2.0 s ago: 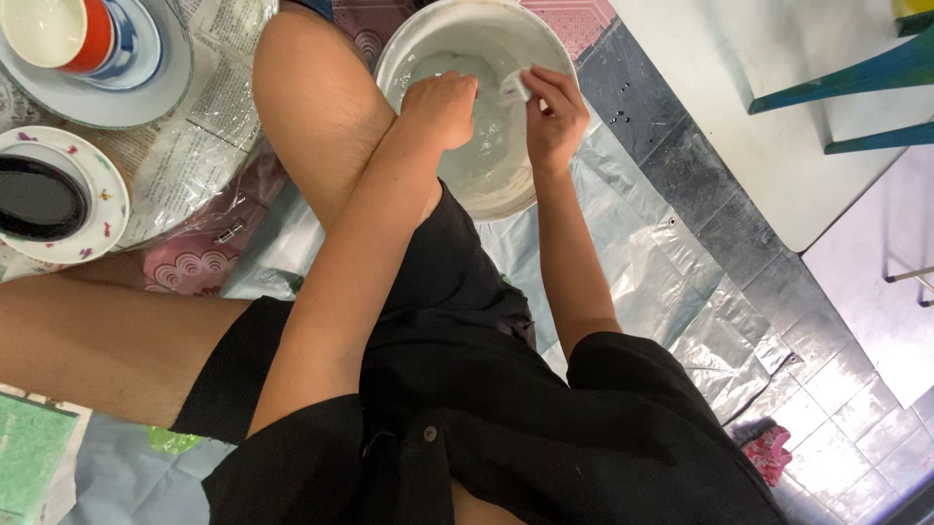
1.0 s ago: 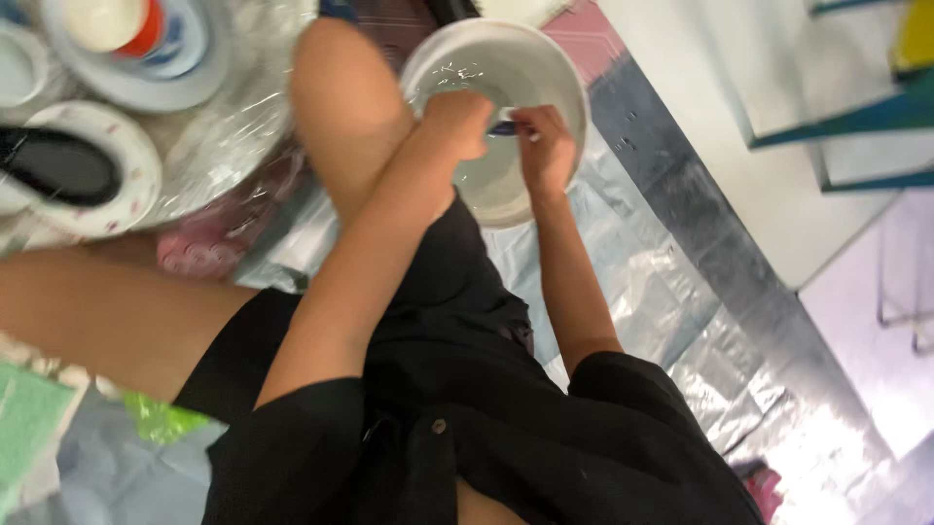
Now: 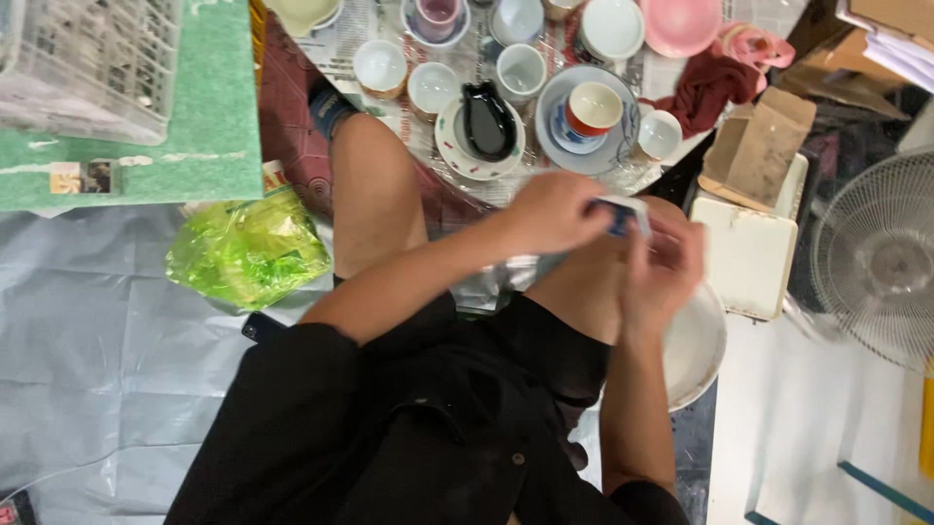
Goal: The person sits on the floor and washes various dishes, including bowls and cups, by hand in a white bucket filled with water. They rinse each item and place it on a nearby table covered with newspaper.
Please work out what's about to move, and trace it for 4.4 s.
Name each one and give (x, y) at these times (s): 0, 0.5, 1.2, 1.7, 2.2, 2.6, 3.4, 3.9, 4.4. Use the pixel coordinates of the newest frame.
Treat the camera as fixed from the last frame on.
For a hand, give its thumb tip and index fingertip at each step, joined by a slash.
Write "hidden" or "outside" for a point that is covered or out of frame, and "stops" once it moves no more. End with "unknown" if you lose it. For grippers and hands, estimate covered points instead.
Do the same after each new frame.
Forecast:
small blue and white square dish: (620, 217) (317, 77) outside outside outside outside outside outside hidden
tan cup with white interior: (379, 67) (379, 67) (379, 67) (379, 67) (379, 67) (351, 55) (421, 130) (694, 250) (669, 293)
left hand: (607, 218)/(598, 214) (294, 79)/(306, 107) outside outside outside (355, 82)/(338, 1) (425, 175)/(427, 54) (691, 272)/(778, 206) (759, 262)/(781, 250)
right hand: (633, 225)/(653, 216) (410, 216)/(432, 161) (404, 200)/(424, 152) (403, 203)/(423, 156) (403, 201)/(418, 157) (401, 207)/(414, 166) (472, 195)/(459, 147) (716, 254)/(728, 223) (684, 301)/(700, 298)

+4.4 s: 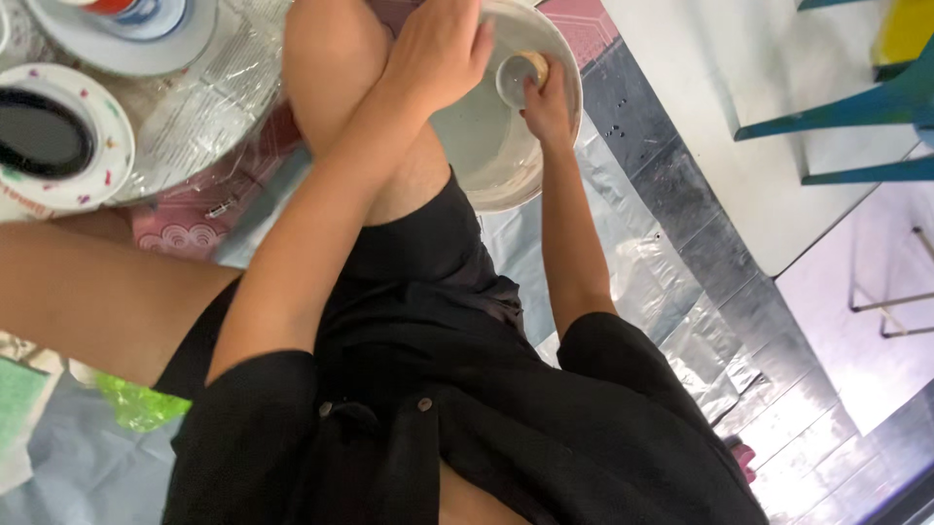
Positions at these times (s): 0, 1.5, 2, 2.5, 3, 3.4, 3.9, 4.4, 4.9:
tan cup with white interior: (521, 79) (542, 102) (543, 93) (529, 98) (508, 109) (501, 110) (479, 126) (486, 112) (494, 95)
left hand: (492, 21)/outside (533, 134)/(563, 63) (525, 124)/(548, 63) (514, 140)/(532, 68) (499, 140)/(506, 82) (505, 137)/(479, 113) (511, 68)/(495, 30) (508, 73)/(495, 32) (497, 66)/(499, 31)
right hand: (528, 83)/(541, 61) (555, 93)/(549, 76) (536, 108)/(535, 83) (518, 129)/(516, 104) (530, 142)/(513, 123) (495, 145)/(492, 127) (471, 91)/(466, 91) (469, 117)/(475, 109) (468, 112)/(472, 95)

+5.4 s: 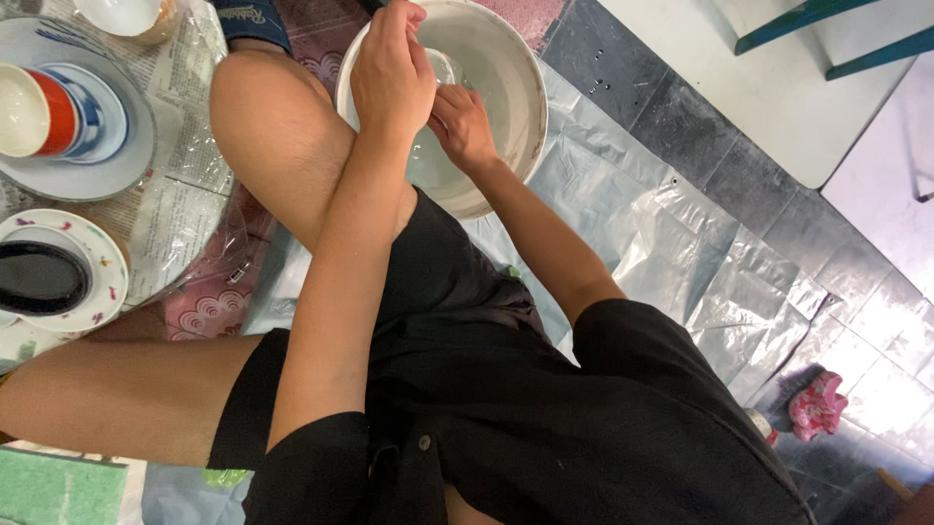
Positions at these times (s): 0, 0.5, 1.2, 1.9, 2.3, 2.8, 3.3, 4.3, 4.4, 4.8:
tan cup with white interior: (438, 76) (453, 90) (444, 79) (435, 69) (460, 98) (470, 100) (469, 99) (460, 82) stops
left hand: (409, 42)/(417, 18) (441, 48)/(432, 72) (445, 58)/(429, 37) (418, 86)/(425, 35) (452, 150)/(460, 49) (448, 145)/(465, 72) (453, 143)/(458, 70) (439, 111)/(446, 44) (440, 96)/(441, 27) (442, 55)/outside
right hand: (426, 120)/(424, 105) (429, 131)/(434, 120) (423, 102)/(422, 110) (443, 108)/(434, 102) (465, 140)/(457, 132) (468, 172)/(446, 119) (468, 155)/(450, 128) (463, 70)/(434, 58) (458, 52)/(426, 48) (415, 116)/(414, 108)

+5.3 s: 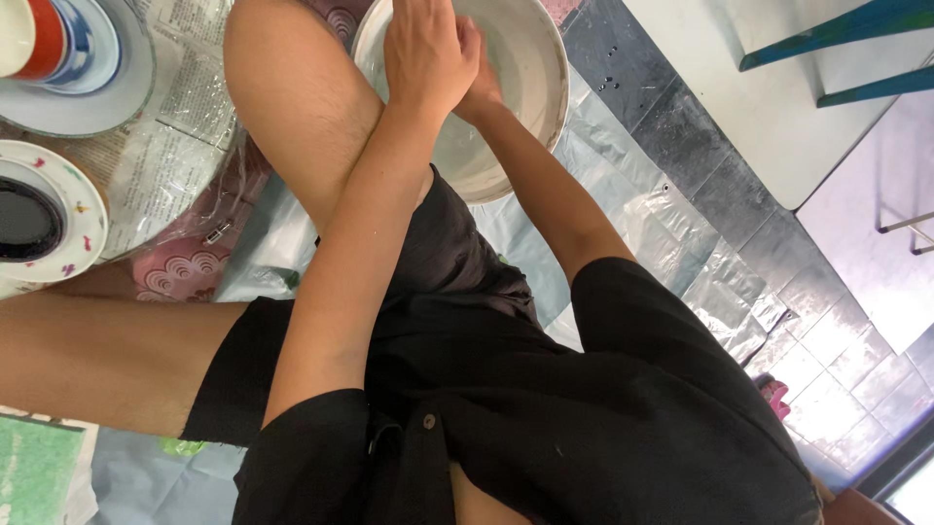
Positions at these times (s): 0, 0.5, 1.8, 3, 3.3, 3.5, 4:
tan cup with white interior: (481, 66) (485, 60) hidden (496, 99) (493, 90) stops
left hand: (471, 22)/outside (466, 9)/outside (456, 46)/outside (478, 147)/(499, 40) (471, 137)/(483, 50) (473, 137)/(484, 49) (478, 141)/(477, 52)
right hand: (425, 77)/(446, 29) (464, 61)/(493, 23) (434, 91)/(447, 48) (475, 135)/(496, 84) (473, 128)/(474, 82) (476, 133)/(473, 113) (478, 131)/(471, 102)

